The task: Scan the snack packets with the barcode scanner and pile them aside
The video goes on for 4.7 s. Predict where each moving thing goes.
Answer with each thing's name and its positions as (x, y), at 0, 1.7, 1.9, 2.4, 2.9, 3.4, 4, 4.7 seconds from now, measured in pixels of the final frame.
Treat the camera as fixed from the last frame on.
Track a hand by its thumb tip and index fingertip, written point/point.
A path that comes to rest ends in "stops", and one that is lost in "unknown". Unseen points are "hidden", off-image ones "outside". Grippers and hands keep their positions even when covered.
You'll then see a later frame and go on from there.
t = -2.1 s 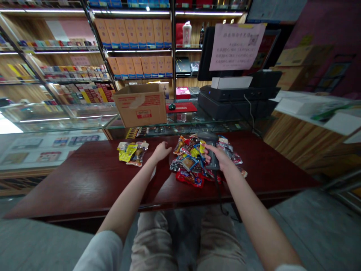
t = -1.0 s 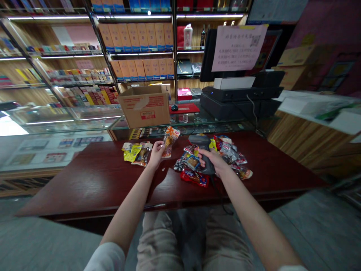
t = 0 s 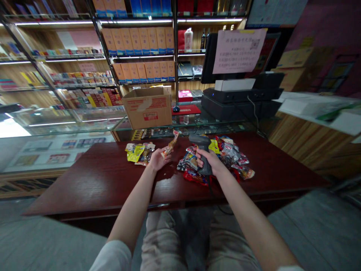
gray barcode scanner: (204, 153) (234, 152) (234, 153) (222, 153) (207, 154) (203, 155) (205, 155) (200, 156)
orange snack packet: (170, 145) (148, 148) stops
clear dark snack packet: hidden (203, 143) (202, 143) (182, 141) (173, 140) (170, 144) (168, 144) (176, 152)
right hand: (196, 150)/(197, 151) (227, 150)/(227, 152) (226, 151)/(225, 151) (215, 151)/(215, 152) (200, 153)/(198, 152) (196, 154)/(195, 153) (198, 152)/(196, 152) (193, 153)/(196, 156)

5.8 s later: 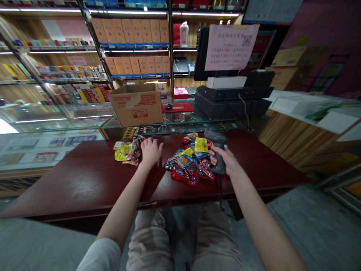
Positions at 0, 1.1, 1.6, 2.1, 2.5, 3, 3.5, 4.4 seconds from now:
gray barcode scanner: (218, 151) (196, 151) (193, 152) (190, 155) (191, 155) (212, 152) (215, 153) (208, 153)
blue-edged snack packet: (184, 161) (170, 141) (168, 142) (166, 138) (165, 139) (146, 143) (128, 148) (128, 148)
silver and brown snack packet: (172, 162) (172, 162) (172, 162) (172, 162) (172, 162) (172, 162) (172, 163) (171, 144)
left hand: (162, 145)/(158, 143) (172, 144)/(168, 139) (167, 144)/(163, 139) (167, 147)/(165, 134) (163, 148)/(163, 134) (137, 146)/(128, 140) (176, 156)/(170, 159) (166, 148)/(162, 145)
right hand: (211, 147)/(210, 146) (188, 150)/(190, 150) (185, 150)/(186, 151) (182, 154)/(186, 155) (183, 154)/(187, 155) (202, 149)/(205, 149) (206, 150)/(208, 150) (199, 151)/(203, 152)

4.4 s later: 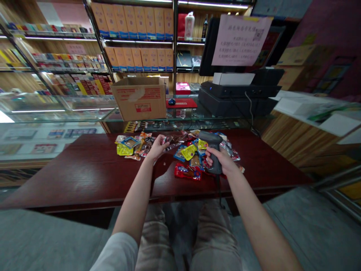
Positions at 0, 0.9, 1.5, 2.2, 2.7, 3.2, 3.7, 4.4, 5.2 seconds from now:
gray barcode scanner: (214, 151) (206, 152) (200, 153) (195, 152) (217, 150) (225, 150) (222, 153) (196, 155) (210, 151)
silver and brown snack packet: (175, 140) (173, 141) (173, 143) (171, 141) (127, 139) (140, 143) (140, 143) (140, 143) hidden
blue-edged snack packet: (180, 154) (180, 154) (180, 154) (180, 154) (180, 154) (180, 154) (179, 150) (166, 137) (141, 136)
left hand: (169, 144)/(165, 141) (167, 140)/(162, 139) (165, 138)/(167, 134) (165, 141)/(167, 132) (138, 138)/(125, 131) (180, 151)/(176, 149) (180, 155)/(174, 151) (164, 134)/(166, 134) (143, 138)/(143, 138)
right hand: (205, 148)/(208, 150) (197, 150)/(199, 150) (191, 153)/(194, 153) (185, 153)/(190, 153) (208, 146)/(208, 145) (218, 148)/(216, 146) (212, 151)/(214, 151) (186, 154)/(191, 156) (202, 140)/(205, 141)

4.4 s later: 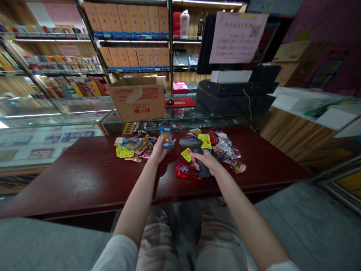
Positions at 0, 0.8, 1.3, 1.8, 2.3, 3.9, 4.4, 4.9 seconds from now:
gray barcode scanner: (197, 154) (211, 149) (222, 147) (224, 146) (204, 149) (237, 147) (236, 149) (230, 148)
blue-edged snack packet: (166, 138) (141, 137) (146, 145) stops
yellow snack packet: (187, 154) (187, 154) (190, 152) (178, 141) (174, 137) (138, 145) stops
yellow snack packet: (205, 141) (205, 141) (205, 141) (205, 141) (205, 141) (205, 141) (195, 137) (186, 134)
left hand: (164, 135)/(166, 134) (143, 139)/(143, 140) (193, 157)/(188, 149) (180, 145)/(174, 142) (174, 144)/(174, 136) (200, 141)/(195, 142) unknown
right hand: (188, 153)/(193, 156) (202, 139)/(205, 140) (216, 138)/(216, 140) (216, 142)/(217, 143) (196, 148)/(199, 151) (228, 143)/(229, 145) (228, 145)/(226, 145) (221, 146)/(222, 146)

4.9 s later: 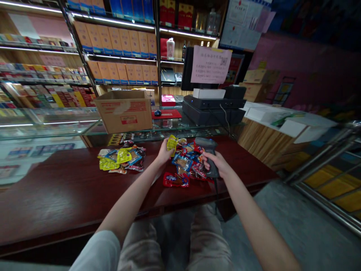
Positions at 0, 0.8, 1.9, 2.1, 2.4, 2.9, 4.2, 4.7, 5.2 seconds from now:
gray barcode scanner: (210, 155) (180, 160) (180, 162) (188, 158) (199, 154) (206, 156) (180, 159) (195, 156) (208, 156)
yellow snack packet: (172, 143) (152, 154) (151, 154) (129, 150) (122, 154) (122, 156) (122, 156) hidden hidden
small red snack packet: hidden (171, 155) (171, 155) (171, 155) (171, 155) (177, 149) (155, 150) (123, 151) (121, 153)
left hand: (174, 149)/(171, 139) (154, 159)/(153, 145) (152, 158)/(151, 144) (135, 152)/(127, 144) (125, 151)/(117, 147) (174, 155)/(174, 149) (155, 158)/(152, 152) (125, 150)/(119, 145) (169, 158)/(167, 152)
right hand: (202, 153)/(204, 154) (171, 158)/(175, 160) (173, 160)/(175, 160) (180, 156)/(182, 157) (191, 153)/(193, 152) (199, 153)/(199, 153) (171, 157)/(177, 160) (187, 155)/(188, 154) (200, 153)/(201, 153)

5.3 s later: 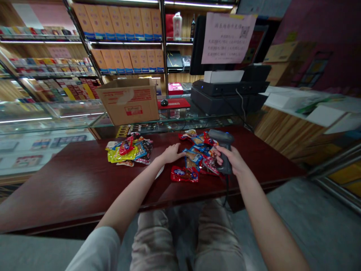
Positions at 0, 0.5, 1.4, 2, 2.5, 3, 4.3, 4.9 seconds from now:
gray barcode scanner: (225, 150) (224, 151) (190, 151) (217, 143) (217, 143) (214, 145) (188, 147) (189, 148)
blue-edged snack packet: (192, 155) (184, 148) (158, 139) (129, 142) (135, 144) stops
long red snack packet: (184, 174) (184, 174) (184, 174) (184, 174) (184, 174) (184, 174) (160, 141) (163, 143)
left hand: (185, 154)/(181, 146) (184, 150)/(179, 146) (159, 144)/(155, 139) (130, 140)/(116, 136) (180, 172)/(179, 167) (180, 166)/(179, 159) (157, 143)/(166, 144) (160, 145)/(169, 149)
right hand: (215, 147)/(215, 146) (214, 149)/(215, 148) (181, 148)/(185, 150) (210, 139)/(209, 139) (210, 139)/(210, 141) (206, 140)/(208, 141) (181, 144)/(180, 145) (181, 146)/(182, 148)

